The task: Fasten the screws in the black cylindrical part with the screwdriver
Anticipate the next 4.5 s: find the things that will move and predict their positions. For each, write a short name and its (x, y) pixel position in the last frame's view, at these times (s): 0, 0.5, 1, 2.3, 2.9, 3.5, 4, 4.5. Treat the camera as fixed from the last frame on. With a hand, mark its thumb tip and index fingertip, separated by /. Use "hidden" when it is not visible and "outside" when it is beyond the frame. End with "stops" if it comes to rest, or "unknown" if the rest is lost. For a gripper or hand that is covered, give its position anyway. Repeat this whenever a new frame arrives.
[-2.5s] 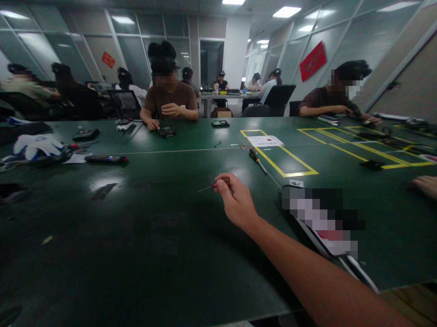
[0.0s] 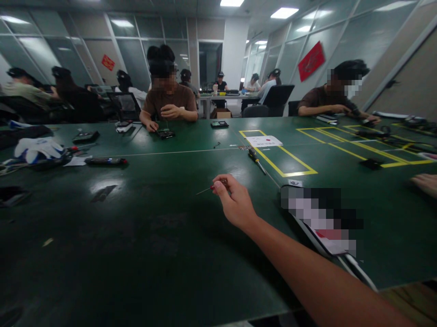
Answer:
small red-handled screwdriver: (213, 187) (214, 187) (215, 180) (210, 191) (207, 195) (214, 188) (211, 188) (209, 189)
black cylindrical part with silver rim: hidden hidden (69, 175) (188, 198) (185, 198) stops
right hand: (216, 181)/(213, 183) (216, 181)/(213, 183) (216, 183)/(212, 177) (212, 187)/(210, 186) (206, 198)/(202, 199) (221, 174)/(216, 183) (217, 179)/(213, 183) (214, 184)/(210, 184)

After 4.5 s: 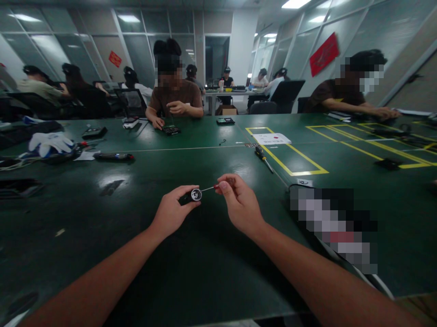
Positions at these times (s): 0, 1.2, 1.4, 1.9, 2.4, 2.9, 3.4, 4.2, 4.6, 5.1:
right hand: (221, 181)/(217, 181) (216, 188)/(212, 188) (221, 183)/(213, 191) (230, 173)/(226, 181) (224, 177)/(220, 180) (224, 178)/(219, 180) (231, 172)/(226, 178) (224, 177)/(220, 180) (222, 179)/(214, 186) (230, 175)/(226, 181)

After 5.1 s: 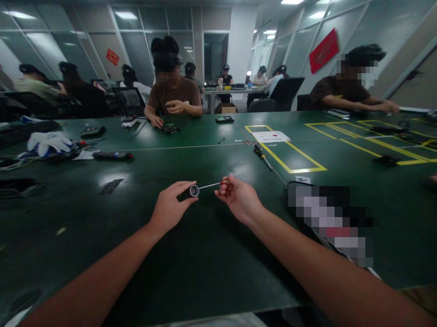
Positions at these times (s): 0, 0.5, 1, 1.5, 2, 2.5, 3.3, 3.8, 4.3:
right hand: (228, 174)/(224, 180) (224, 174)/(219, 179) (219, 179)/(215, 180) (224, 174)/(219, 179) (228, 171)/(223, 177) (219, 178)/(214, 181) (227, 171)/(223, 179) (224, 175)/(219, 179) (219, 180)/(214, 182)

